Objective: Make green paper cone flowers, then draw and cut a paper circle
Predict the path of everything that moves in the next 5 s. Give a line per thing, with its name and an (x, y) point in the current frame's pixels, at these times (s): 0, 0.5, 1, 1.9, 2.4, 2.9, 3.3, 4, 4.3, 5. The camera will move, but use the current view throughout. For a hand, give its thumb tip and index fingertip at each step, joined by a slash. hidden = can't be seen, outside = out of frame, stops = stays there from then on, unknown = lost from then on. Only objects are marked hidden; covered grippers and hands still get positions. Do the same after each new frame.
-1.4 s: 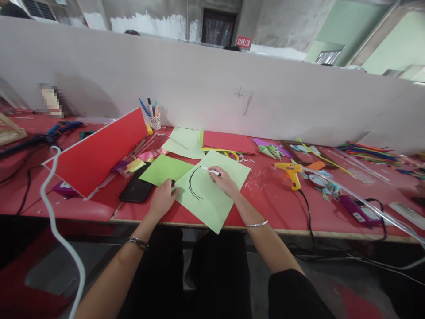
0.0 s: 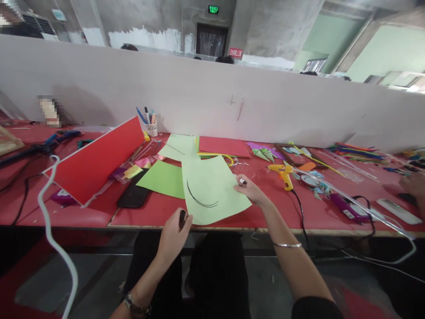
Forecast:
white marker pen: (240, 180) (237, 176) (222, 167) (209, 188) (207, 188) (208, 181) (215, 170) (207, 187) (206, 182) (220, 166)
left hand: (190, 215)/(184, 223) (186, 206)/(188, 203) (183, 208)/(195, 194) (182, 207)/(189, 199) (182, 207)/(189, 199) (181, 207)/(190, 200) (181, 207)/(190, 199) (182, 207)/(190, 199) stops
right hand: (235, 187)/(239, 183) (241, 184)/(237, 182) (224, 167)/(217, 165) (207, 182)/(212, 187) (204, 184)/(207, 188) (205, 179)/(204, 181) (220, 167)/(214, 168) (208, 181)/(206, 187) (208, 179)/(206, 183) (221, 168)/(218, 165)

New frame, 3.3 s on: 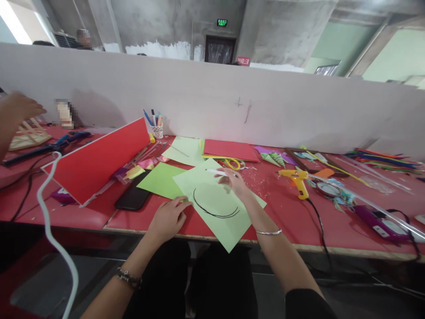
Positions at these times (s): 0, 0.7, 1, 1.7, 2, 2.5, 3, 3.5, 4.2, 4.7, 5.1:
pale green paper sheet with black drawing: (218, 200) (218, 200) (218, 200) (215, 195) (209, 191) stops
white marker pen: (220, 173) (210, 191) (209, 186) (225, 168) (218, 176) (208, 189) (207, 186) (209, 182) (207, 181) (207, 184) (207, 180)
bright green paper sheet: (163, 181) (163, 181) (163, 181) (157, 185) stops
left hand: (181, 212)/(191, 204) (182, 212)/(192, 203) (182, 212)/(192, 203) (182, 214)/(195, 205) (185, 214)/(199, 207) stops
right hand: (225, 170)/(218, 171) (211, 185)/(209, 191) (211, 183)/(209, 187) (226, 170)/(223, 168) (223, 173)/(219, 175) (212, 185)/(213, 189) (210, 183)/(209, 187) (212, 180)/(210, 182) (210, 180)/(209, 181) (211, 182)/(209, 185) (211, 181)/(209, 180)

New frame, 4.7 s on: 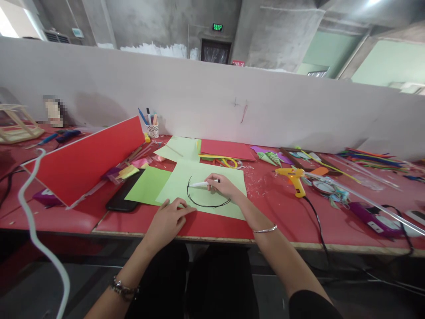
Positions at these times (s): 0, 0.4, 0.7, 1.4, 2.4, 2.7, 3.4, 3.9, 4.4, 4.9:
pale green paper sheet with black drawing: (204, 190) (204, 190) (204, 190) (202, 190) (204, 203) (204, 203) (204, 200) (209, 195) stops
white marker pen: (204, 183) (204, 179) (208, 175) (230, 162) (202, 188) (203, 180) (231, 162) (227, 164) (217, 167) (228, 165)
bright green paper sheet: (148, 185) (148, 185) (148, 185) (148, 185) (148, 185) (148, 185) (150, 200) (164, 236) (167, 237) (162, 211)
left hand: (182, 214)/(197, 209) (182, 215)/(197, 209) (181, 215)/(196, 209) (196, 229)/(210, 217) (172, 209)/(180, 205) (172, 210)/(179, 205) (172, 216)/(180, 203) (190, 215)/(201, 207) (178, 214)/(173, 198) (173, 197)/(171, 187)
right hand: (208, 181)/(206, 184) (208, 180)/(206, 180) (211, 177)/(209, 175) (231, 162)/(231, 161) (206, 183)/(205, 187) (208, 179)/(204, 179) (233, 162)/(231, 162) (233, 162)/(230, 164) (212, 180)/(212, 174) (221, 178)/(222, 173)

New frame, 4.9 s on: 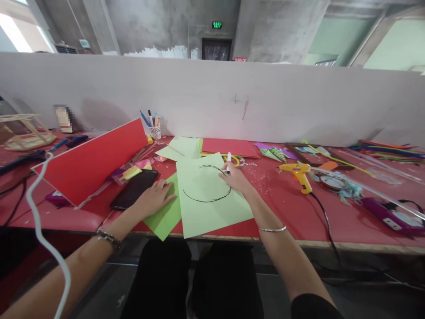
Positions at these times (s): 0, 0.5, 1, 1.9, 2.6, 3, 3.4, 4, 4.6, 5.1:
pale green paper sheet with black drawing: (210, 193) (209, 194) (212, 199) (217, 183) (217, 179) (220, 189) (220, 191) (222, 195) stops
white marker pen: (228, 162) (234, 162) (232, 164) (233, 155) (237, 152) (229, 159) (233, 156) (221, 167) (215, 172) (216, 171)
black marker cap: hidden (170, 177) (178, 165) (181, 168) (178, 165) (180, 168) (182, 170) (184, 171) stops
left hand: (175, 196)/(173, 186) (174, 179)/(175, 180) (185, 164)/(182, 166) (187, 167)/(186, 167) (187, 163)/(185, 164) (189, 166)/(188, 167) (190, 169)/(189, 170) (190, 172)/(189, 174) stops
right hand: (222, 175)/(223, 171) (230, 174)/(229, 168) (229, 172)/(230, 167) (232, 156)/(234, 154) (241, 154)/(239, 154) (231, 159)/(231, 159) (233, 157)/(233, 155) (219, 164)/(224, 166) (213, 168)/(211, 172) (217, 168)/(215, 171)

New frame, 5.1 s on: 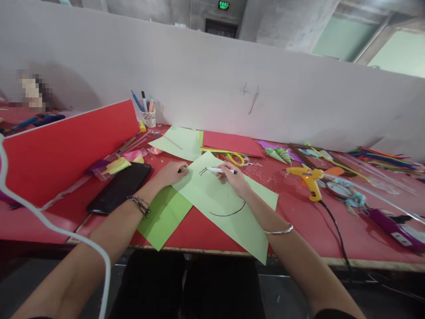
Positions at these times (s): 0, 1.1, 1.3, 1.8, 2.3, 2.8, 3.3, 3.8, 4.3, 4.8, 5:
pale green paper sheet with black drawing: (226, 200) (226, 200) (226, 200) (226, 200) (226, 200) (226, 200) (226, 200) (226, 200) (219, 191) (221, 207) (220, 209)
white marker pen: (220, 170) (216, 176) (215, 177) (215, 181) (217, 186) (220, 191) (224, 192) (226, 193) (241, 163) (237, 159) (227, 165)
left hand: (189, 171)/(188, 171) (189, 171)/(189, 172) (189, 171)/(188, 172) (189, 171)/(188, 172) (189, 171)/(188, 172) (189, 171)/(188, 171) (189, 171)/(188, 171) (190, 171)/(188, 171) (185, 163)/(185, 162) (186, 165)/(186, 160) (180, 159)/(177, 160)
right hand: (221, 168)/(218, 170) (216, 172)/(212, 176) (216, 174)/(212, 178) (216, 176)/(213, 183) (219, 178)/(216, 187) (220, 179)/(218, 191) (220, 180)/(222, 194) (220, 178)/(224, 192) (259, 150)/(242, 158) (241, 156)/(234, 156) (229, 163)/(224, 163)

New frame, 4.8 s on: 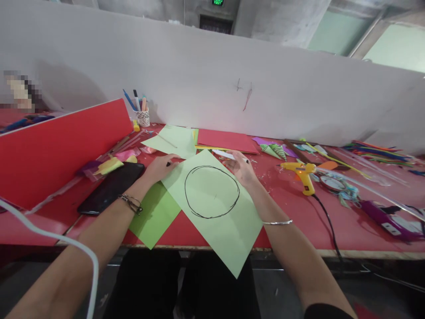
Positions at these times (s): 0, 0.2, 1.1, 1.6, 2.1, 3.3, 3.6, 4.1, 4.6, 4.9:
white marker pen: (230, 156) (220, 163) (226, 158) (215, 169) (210, 185) (207, 177) (208, 185) (207, 182) (208, 173) (215, 167)
left hand: (179, 164)/(180, 159) (173, 157)/(171, 159) (178, 167)/(182, 166) (176, 165)/(178, 165) (183, 166)/(175, 173) stops
right hand: (233, 153)/(227, 153) (222, 160)/(218, 160) (229, 156)/(226, 156) (218, 167)/(214, 168) (210, 179)/(211, 184) (210, 172)/(209, 178) (209, 177)/(209, 184) (208, 176)/(208, 182) (209, 170)/(208, 174) (212, 165)/(212, 168)

